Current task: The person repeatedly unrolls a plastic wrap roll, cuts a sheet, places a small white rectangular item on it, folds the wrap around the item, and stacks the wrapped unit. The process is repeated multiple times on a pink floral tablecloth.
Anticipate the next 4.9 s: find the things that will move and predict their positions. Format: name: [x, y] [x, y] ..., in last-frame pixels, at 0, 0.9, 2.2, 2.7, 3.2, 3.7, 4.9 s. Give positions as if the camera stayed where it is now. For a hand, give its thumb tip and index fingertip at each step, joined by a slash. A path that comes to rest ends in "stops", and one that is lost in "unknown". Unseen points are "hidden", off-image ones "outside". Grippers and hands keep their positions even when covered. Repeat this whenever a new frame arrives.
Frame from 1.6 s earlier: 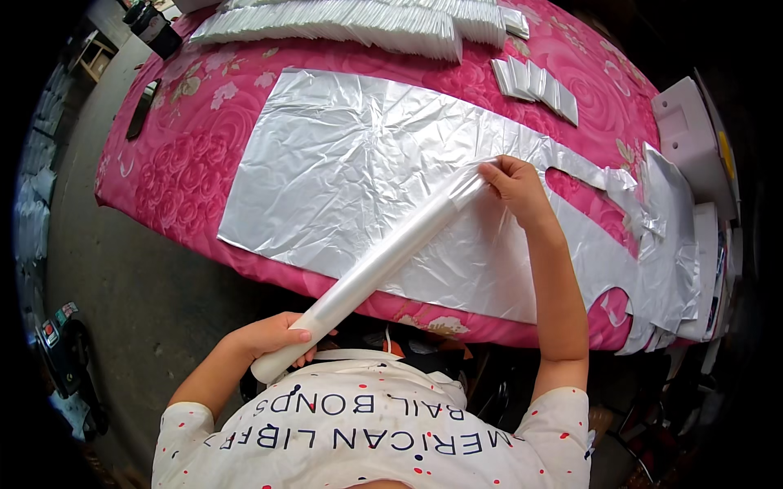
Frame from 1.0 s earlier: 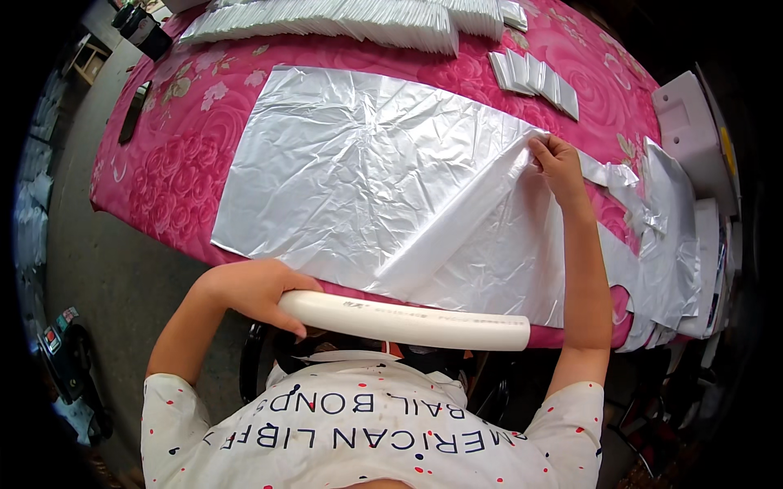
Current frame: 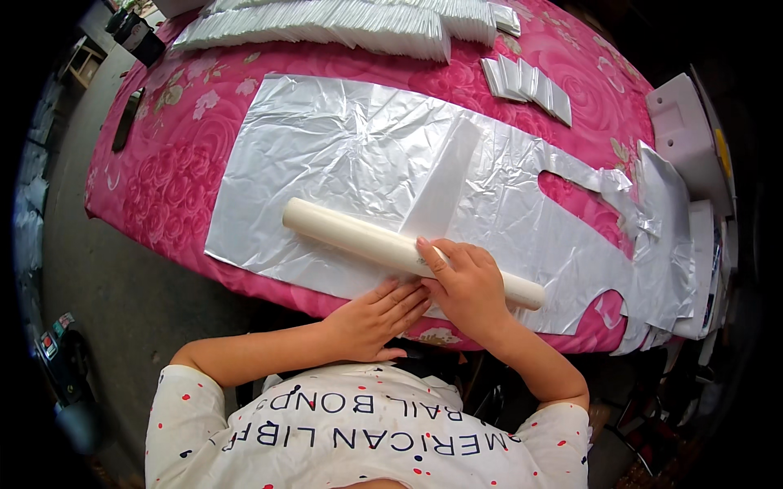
cream plastic pipe: [414, 254] [435, 203] [453, 137] stops
thin white plastic apron: [431, 208] [425, 228] [418, 261] [438, 194] [435, 195] [431, 199] [416, 221]
left hand: [407, 354]/[424, 300] [400, 337]/[431, 311] [397, 296]/[415, 243] [420, 271]/[427, 214] [427, 282]/[424, 223] [399, 250]/[406, 239] [396, 240]/[380, 176]
right hand: [430, 279]/[423, 240] [459, 222]/[446, 188] [439, 277]/[428, 259] [442, 222]/[444, 236] [441, 239]/[449, 202] [459, 231]/[433, 201] [433, 221]/[441, 239]

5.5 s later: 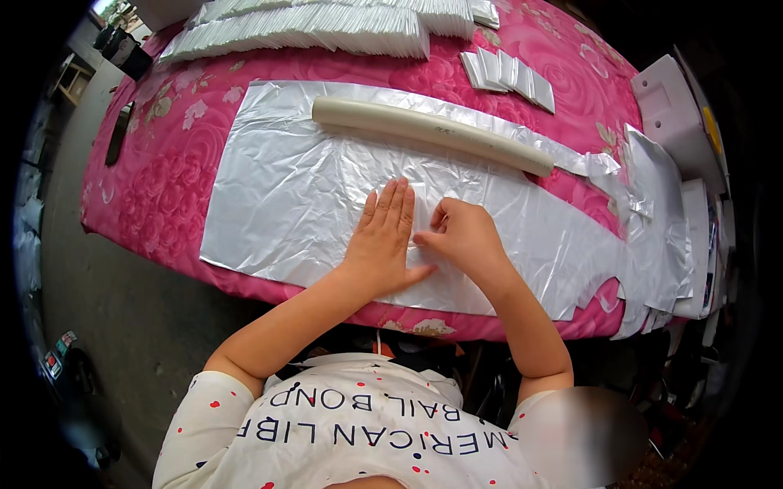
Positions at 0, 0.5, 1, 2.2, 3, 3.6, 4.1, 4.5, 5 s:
cream plastic pipe: [436, 130] [436, 130] [436, 130] [436, 130] [436, 130] [436, 130] [436, 130] [436, 130] [427, 153]
thin white plastic apron: [404, 226] [395, 219] [338, 323] [545, 99] [554, 99] stops
left hand: [429, 266]/[407, 189] [341, 323]/[355, 316] [325, 332]/[324, 324] [349, 323]/[360, 307] [366, 332]/[378, 315] [375, 323]/[390, 306] [377, 323]/[394, 306] [412, 215]/[439, 189] [428, 167]/[453, 146]
right hand: [428, 232]/[439, 230] [358, 241]/[359, 190] [346, 314]/[343, 303] [531, 123]/[532, 123] [505, 426]/[489, 417] [540, 135]/[537, 120] [555, 149]/[553, 139] [484, 277]/[500, 238] [604, 278]/[619, 262]

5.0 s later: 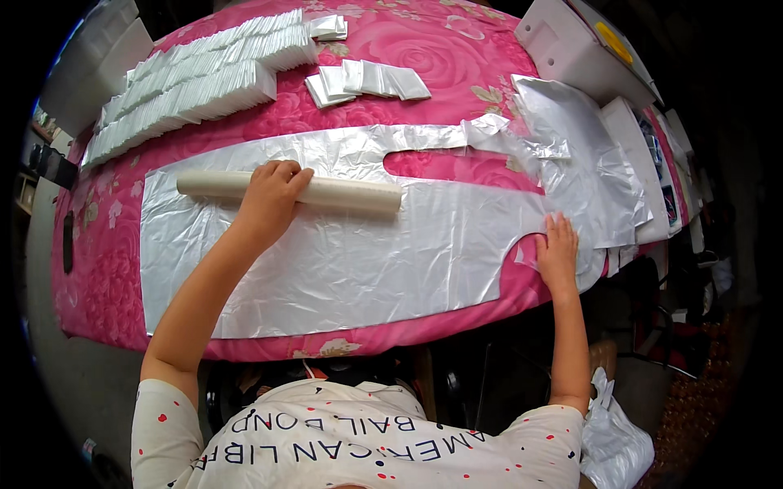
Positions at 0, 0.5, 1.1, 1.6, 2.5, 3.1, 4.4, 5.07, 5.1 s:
cream plastic pipe: [288, 189] [370, 244] [371, 248] [378, 250] [378, 250] [379, 254] [379, 262] [383, 260] [385, 261]
left hand: [297, 200]/[311, 172] [373, 288]/[389, 277] [370, 290]/[389, 277] [334, 276]/[337, 276] [288, 264]/[298, 229] [359, 268]/[358, 223] [362, 270]/[357, 224] [332, 184]/[335, 161] [329, 165]/[335, 150]
right hand: [538, 238]/[550, 216] [467, 247]/[475, 213] [556, 239]/[564, 240] [365, 355]/[365, 317] [549, 229]/[548, 223] [380, 368]/[393, 362] [250, 121]/[239, 114] [353, 271]/[349, 227] [378, 270]/[378, 229]

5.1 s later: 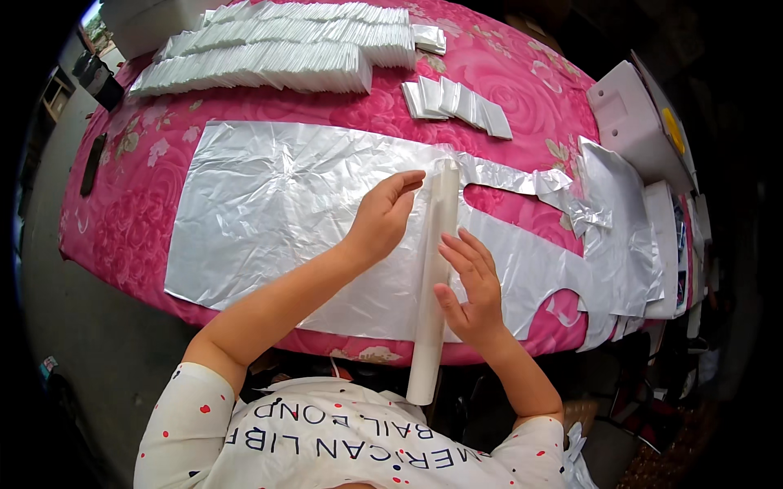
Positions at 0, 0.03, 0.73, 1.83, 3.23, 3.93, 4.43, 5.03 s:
cream plastic pipe: [436, 279] [435, 279] [346, 258] [208, 247] [303, 313] [293, 361] [356, 271] [359, 269]
thin white plastic apron: [379, 251] [381, 252] [337, 240] [191, 209] [317, 290] [424, 231] [392, 231] [375, 232]
left hand: [413, 197]/[416, 173] [414, 178]/[417, 163] [257, 171]/[263, 155] [182, 353]/[225, 321] [268, 365]/[288, 365] [215, 388]/[224, 370] [336, 342]/[357, 312] [364, 375]/[379, 327]
right hand: [421, 287]/[429, 244] [442, 290]/[451, 252] [285, 342]/[267, 286] [178, 192]/[187, 177] [368, 212]/[371, 218] [490, 168]/[489, 171] [412, 172]/[414, 176] [381, 304]/[374, 263]

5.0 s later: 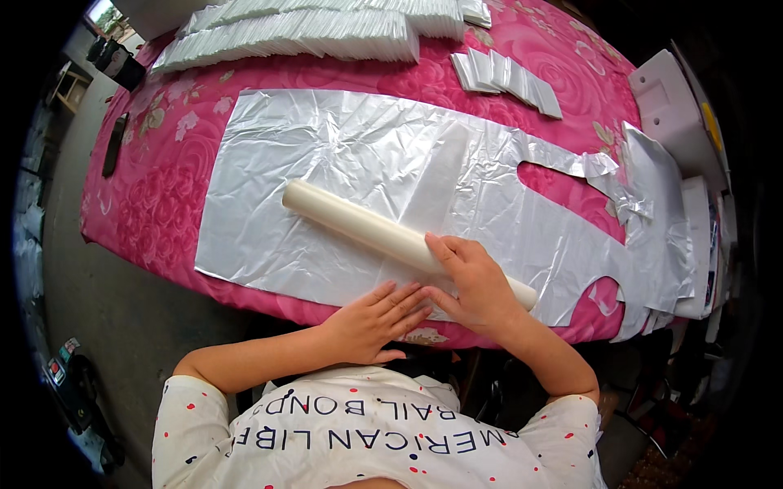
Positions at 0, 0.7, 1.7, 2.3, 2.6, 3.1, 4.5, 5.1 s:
cream plastic pipe: [410, 246] [431, 276] [440, 143] stops
thin white plastic apron: [428, 208] [420, 231] [412, 264] [419, 255] [421, 203] [422, 203] [417, 260] [422, 264]
left hand: [407, 357]/[426, 307] [396, 345]/[428, 314] [379, 341]/[404, 326] [394, 281]/[407, 239] [411, 275]/[413, 216] [415, 282]/[418, 234] [384, 278]/[406, 260] [383, 298]/[416, 280]
right hand: [432, 284]/[429, 241] [474, 294]/[464, 258] [434, 296]/[408, 274] [439, 261]/[433, 250] [437, 227]/[438, 239] [430, 242]/[426, 205] [437, 278]/[432, 268] [445, 283]/[436, 267]

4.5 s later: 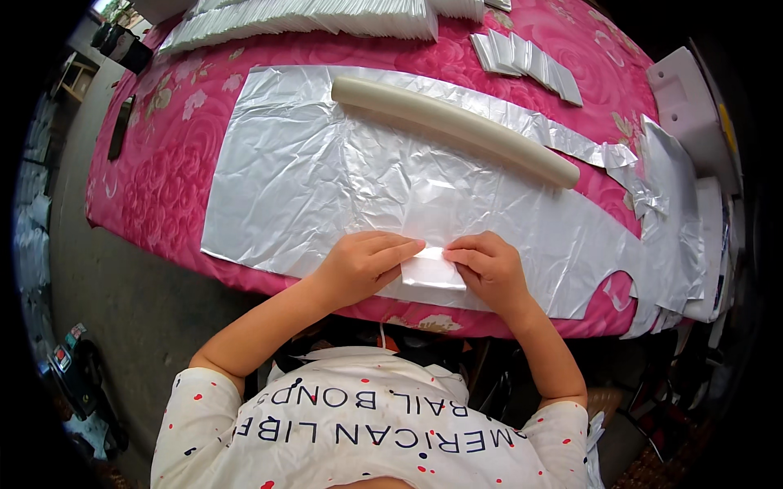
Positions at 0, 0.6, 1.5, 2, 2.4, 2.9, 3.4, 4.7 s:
thin white plastic apron: [433, 244] [438, 249] [438, 251] [441, 254] [441, 255] [430, 266] [435, 226] [434, 207]
left hand: [398, 262]/[423, 244] [396, 283]/[431, 265] [405, 277]/[429, 256] [408, 309]/[422, 298] [412, 307]/[422, 302] [400, 304]/[424, 277] [418, 247]/[414, 203] [393, 273]/[393, 224]
right hand: [453, 264]/[449, 253] [461, 269]/[452, 252] [443, 305]/[440, 270] [471, 281]/[449, 256] [470, 279]/[449, 258] [448, 290]/[437, 273] [451, 233]/[452, 245] [406, 226]/[415, 178]

